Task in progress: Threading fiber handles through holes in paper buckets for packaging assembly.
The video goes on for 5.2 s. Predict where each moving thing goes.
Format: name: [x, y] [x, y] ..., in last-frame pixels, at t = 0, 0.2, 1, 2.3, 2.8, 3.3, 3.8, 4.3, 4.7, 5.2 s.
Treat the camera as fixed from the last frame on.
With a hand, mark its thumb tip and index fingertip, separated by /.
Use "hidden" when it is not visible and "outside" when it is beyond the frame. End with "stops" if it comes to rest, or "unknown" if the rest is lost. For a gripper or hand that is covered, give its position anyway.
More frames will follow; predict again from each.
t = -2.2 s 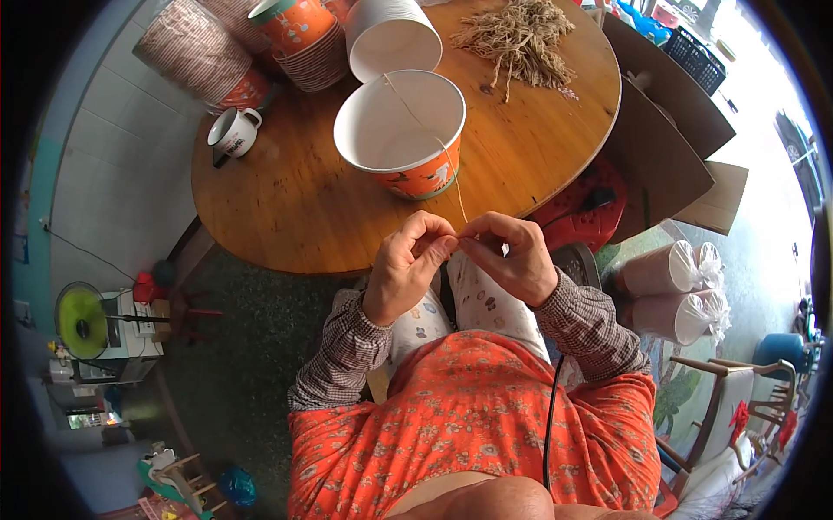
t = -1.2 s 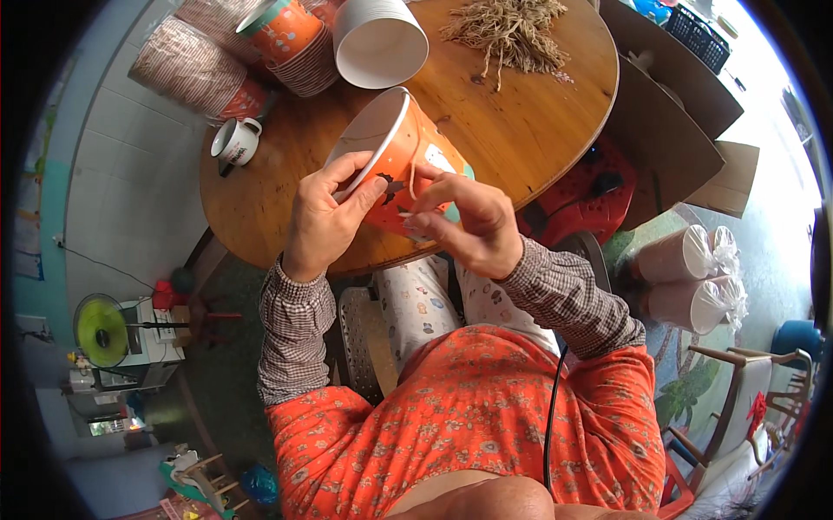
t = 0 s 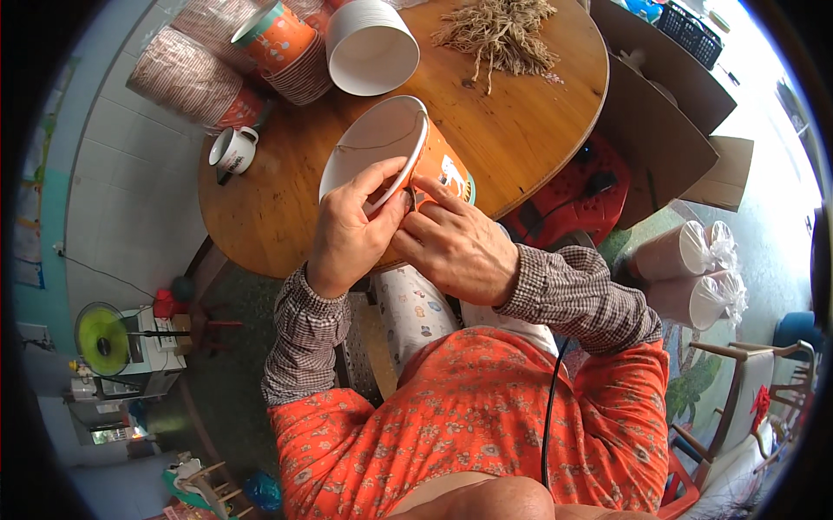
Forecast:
orange paper bucket: [394, 156] [389, 154] [389, 155] [398, 141] [405, 144] [405, 144] [400, 143] [400, 144] [395, 149] [389, 173]
tan fiber string: [406, 135] [405, 146] [392, 164] [401, 148] [387, 152] [388, 148] [441, 102] [438, 103] [434, 108] [426, 115]
left hand: [401, 188]/[405, 167] [398, 192]/[400, 181] [410, 191]/[405, 188] [431, 165]/[431, 164] [453, 199]/[435, 210] [442, 187]/[433, 188] [433, 188]/[432, 164] [433, 187]/[433, 163] [426, 180]/[431, 178] [396, 168]/[399, 167]
right hand: [417, 248]/[406, 237] [422, 254]/[413, 243] [435, 187]/[440, 179] [454, 189]/[454, 184] [455, 212]/[458, 202] [460, 197]/[462, 185] [457, 186]/[460, 179] [448, 181]/[450, 175] [441, 188]/[449, 181] [459, 189]/[461, 169]

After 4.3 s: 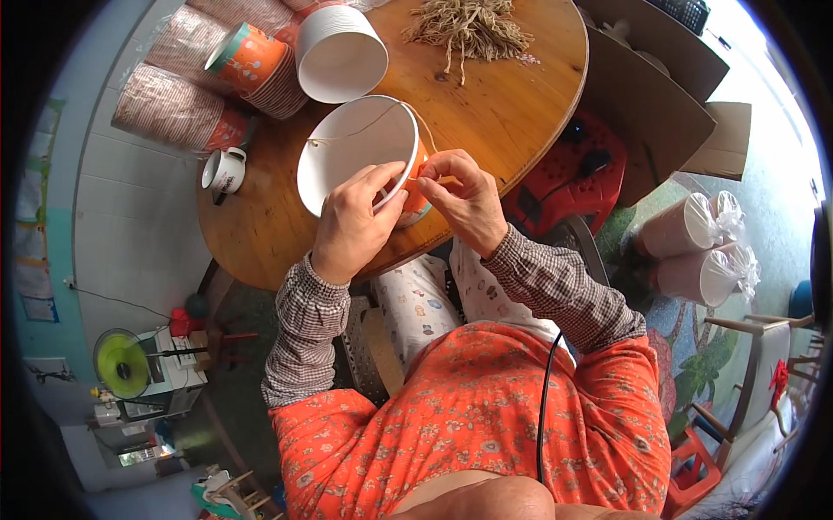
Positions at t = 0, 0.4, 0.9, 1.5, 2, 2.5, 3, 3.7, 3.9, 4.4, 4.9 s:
orange paper bucket: [363, 152] [362, 157] [355, 184] [338, 187] [345, 187] [343, 197] [333, 195] [344, 199] [347, 198] [338, 202] [325, 215]
tan fiber string: [401, 104] [396, 109] [384, 120] [360, 134] [385, 150] [353, 163] [359, 180] [381, 189] [385, 191] [383, 193] [353, 187]
left hand: [404, 191]/[401, 166] [397, 184]/[403, 180] [362, 177]/[366, 175] [396, 177]/[398, 165] [371, 160]/[380, 165] [333, 172]/[349, 179] [360, 202]/[360, 200] [377, 193]/[390, 193] [388, 197]/[399, 198] [381, 203]/[391, 196] [360, 201]/[379, 189]
right hand: [421, 182]/[423, 175] [413, 190]/[421, 182] [429, 189]/[429, 169] [395, 155]/[396, 149] [421, 150]/[425, 160] [395, 149]/[398, 142] [374, 177]/[382, 175] [406, 192]/[405, 180] [406, 200]/[405, 180] [404, 181]/[406, 165] [398, 219]/[397, 208]

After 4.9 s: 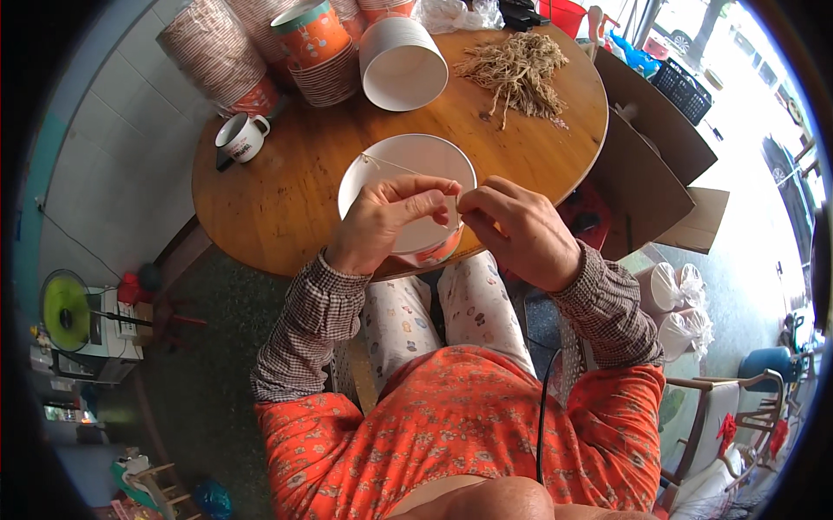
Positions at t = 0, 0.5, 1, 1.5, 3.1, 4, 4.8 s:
orange paper bucket: [407, 198] [411, 196] [411, 199] [407, 201] [405, 177] [410, 154] outside
tan fiber string: [436, 182] [447, 192] [446, 206] [441, 202] [413, 168] hidden hidden
left hand: [440, 196]/[453, 192] [449, 201]/[459, 203] [442, 201]/[445, 197] [434, 203]/[445, 204] [398, 189]/[397, 179] [396, 208]/[396, 195] [276, 34]/[275, 33]
right hand: [471, 221]/[471, 212] [474, 198]/[464, 187] [462, 214]/[466, 207] [459, 214]/[458, 202] [417, 170]/[421, 164] [463, 210]/[459, 199] [485, 187]/[482, 179]

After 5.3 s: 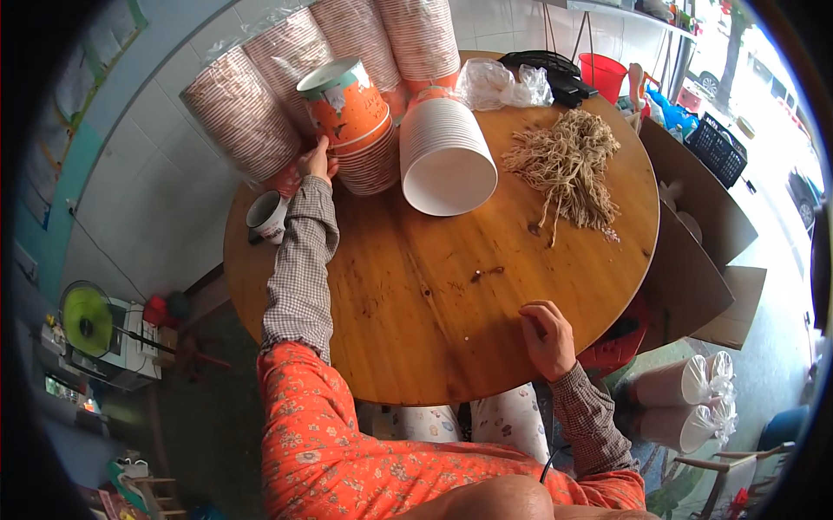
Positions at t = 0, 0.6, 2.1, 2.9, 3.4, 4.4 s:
orange paper bucket: hidden hidden [412, 220] [375, 247] stops
left hand: [320, 136]/[315, 143] [376, 152]/[356, 134] [364, 232]/[359, 212] [326, 254]/[317, 238] [468, 249]/[465, 240] [377, 242]/[389, 242]
right hand: [527, 320]/[524, 313] [529, 321]/[528, 315] [520, 188]/[517, 182] [539, 204]/[542, 203] [491, 225]/[489, 228] [473, 229]/[474, 234]

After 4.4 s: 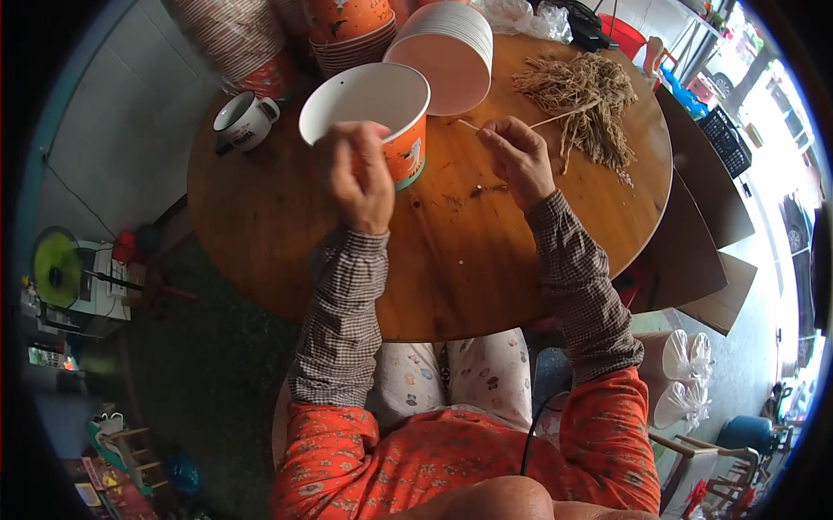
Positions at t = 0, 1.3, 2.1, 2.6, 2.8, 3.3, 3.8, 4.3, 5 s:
orange paper bucket: [375, 121] [375, 121] [354, 116] [360, 126] [363, 125] [363, 127] [359, 124] [357, 190] [420, 239]
tan fiber string: [536, 125] [529, 150] [495, 164] [502, 163] [502, 163] [503, 164] [504, 162] [511, 170] [555, 236]
left hand: [367, 126]/[381, 130] [382, 122]/[373, 112] [370, 145]/[376, 128] [386, 155]/[386, 139] [388, 155]/[388, 139] [389, 156]/[390, 142] [393, 147]/[397, 132] [405, 204]/[405, 203] [507, 278]/[510, 271]
right hand: [482, 133]/[483, 140] [456, 146]/[458, 149] [417, 146]/[414, 141] [428, 137]/[426, 135] [427, 136]/[426, 135] [424, 140]/[425, 136] [413, 155]/[419, 150] [441, 206]/[444, 191] [503, 284]/[501, 270]

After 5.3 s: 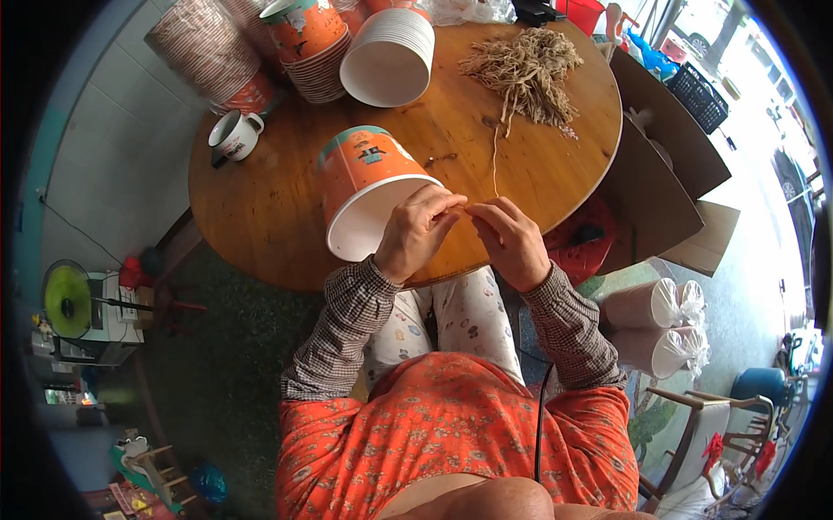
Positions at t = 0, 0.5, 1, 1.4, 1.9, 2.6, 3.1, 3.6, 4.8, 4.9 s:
orange paper bucket: [374, 190] [377, 168] [389, 185] [388, 187] [384, 191] [403, 185] [400, 187] [390, 195] [406, 191] [407, 191]
left hand: [458, 212]/[460, 198] [448, 193]/[451, 197] [455, 198]/[456, 199] [467, 197]/[465, 198] [462, 206]/[463, 195] [474, 198]/[482, 196] [474, 203]/[476, 206] [472, 206]/[471, 200] [473, 200]/[478, 212] [471, 196]/[478, 206]
right hand: [476, 225]/[471, 211] [479, 216]/[479, 209] [470, 211]/[471, 204] [478, 205]/[482, 195] [495, 196]/[496, 192] [487, 214]/[489, 206] [484, 209]/[482, 199] [484, 217]/[489, 210] [485, 212]/[486, 204] [490, 211]/[489, 201]

